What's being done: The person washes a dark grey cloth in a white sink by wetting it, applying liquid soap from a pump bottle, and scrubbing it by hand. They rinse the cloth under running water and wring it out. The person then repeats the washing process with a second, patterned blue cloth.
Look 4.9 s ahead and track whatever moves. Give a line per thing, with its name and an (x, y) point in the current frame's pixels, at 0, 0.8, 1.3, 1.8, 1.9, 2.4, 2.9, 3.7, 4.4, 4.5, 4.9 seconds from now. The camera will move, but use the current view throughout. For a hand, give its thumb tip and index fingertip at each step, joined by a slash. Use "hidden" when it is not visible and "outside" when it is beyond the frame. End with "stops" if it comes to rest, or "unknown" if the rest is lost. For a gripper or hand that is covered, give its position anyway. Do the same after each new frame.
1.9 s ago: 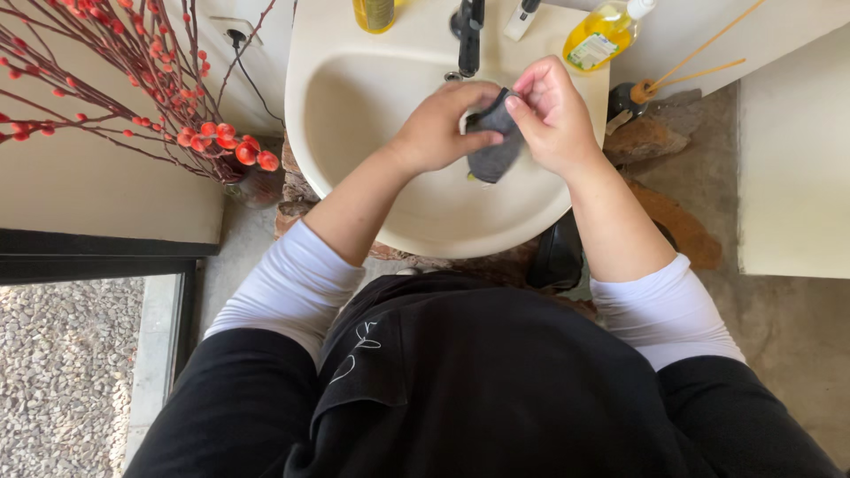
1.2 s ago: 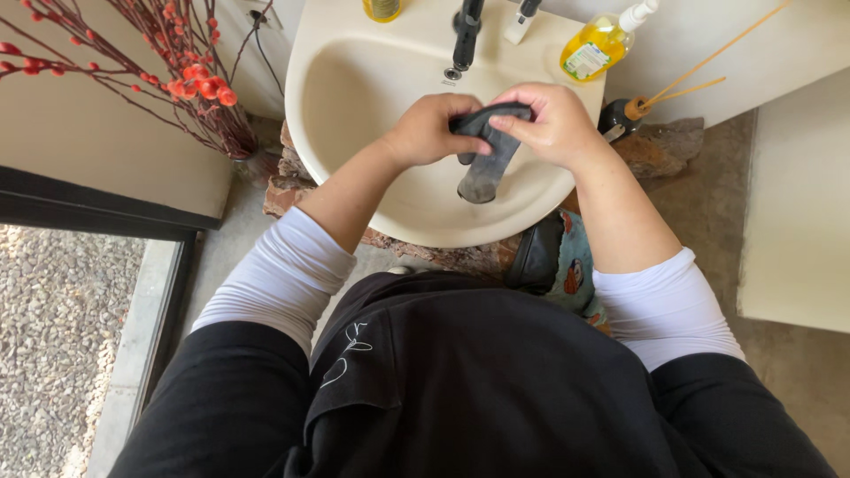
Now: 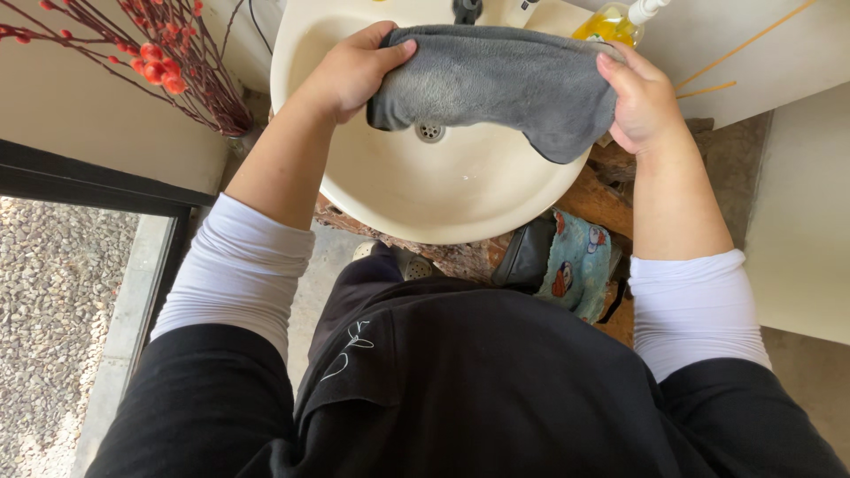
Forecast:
dark grey cloth: (494, 82) (504, 98) (488, 133) (486, 145) (475, 148) (457, 130) (533, 127) (626, 196) stops
patterned blue cloth: (576, 266) (576, 266) (576, 266) (576, 266) (576, 266) (576, 266) (576, 266) (512, 154) (417, 141) (424, 140) (429, 127)
black faucet lever: hidden hidden hidden hidden hidden hidden hidden hidden (494, 6) (520, 11) (519, 25)
left hand: (414, 43)/(418, 47) (332, 59)/(418, 44) (419, 139)/(410, 91) (417, 159)/(409, 126) (404, 135)/(392, 123) (469, 127)/(448, 117) (391, 121)/(400, 123) (405, 135)/(417, 138) (409, 119)/(411, 122) (411, 119)/(414, 121) (442, 117)/(435, 113)
right hand: (604, 59)/(597, 39) (617, 78)/(591, 60) (582, 138)/(573, 107) (562, 151)/(568, 132) (567, 141)/(579, 134) (495, 161)/(480, 144) (518, 137)/(543, 115) (530, 149)/(533, 145) (499, 8)/(500, 32) (545, 28)/(552, 62) (433, 125)/(441, 114)

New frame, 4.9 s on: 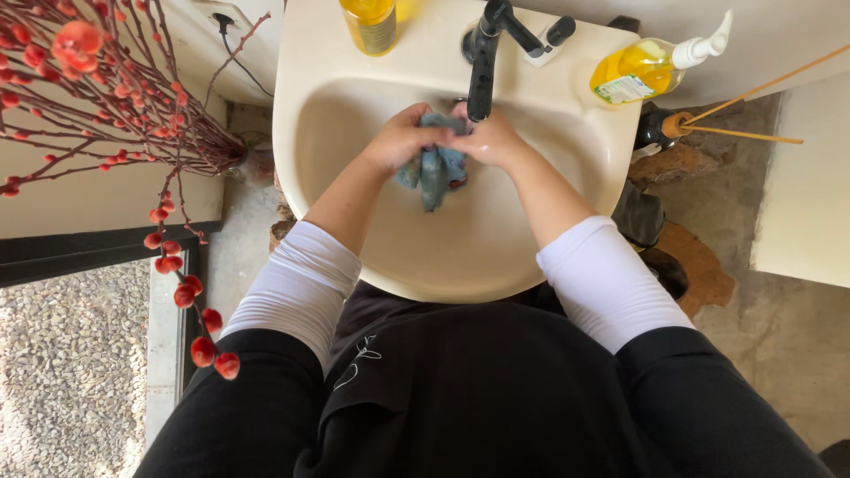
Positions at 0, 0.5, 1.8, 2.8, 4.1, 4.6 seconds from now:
patterned blue cloth: (436, 159) (513, 164) (503, 161) (472, 154) (515, 155) (520, 158)
left hand: (447, 137)/(439, 130) (473, 139)/(482, 136) (471, 162)/(466, 152) (431, 125)/(427, 126) (466, 172)/(457, 166) (447, 131)/(456, 127)
right hand: (438, 143)/(445, 128) (539, 150)/(538, 150) (533, 124)/(531, 141) (487, 128)/(481, 131) (558, 111)/(552, 110) (583, 129)/(575, 122)

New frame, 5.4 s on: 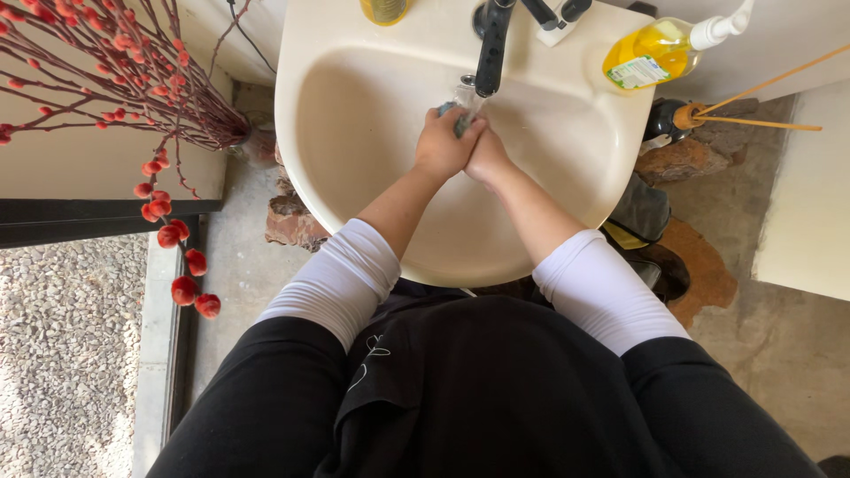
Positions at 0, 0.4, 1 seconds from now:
patterned blue cloth: (458, 119) (468, 138) (444, 152)
black faucet lever: (539, 12) (539, 12) (518, 3)
left hand: (481, 122)/(461, 109) (468, 115)/(464, 124) (448, 146)/(428, 113)
right hand: (442, 140)/(457, 121) (444, 152)/(454, 138) (512, 23)/(531, 23)

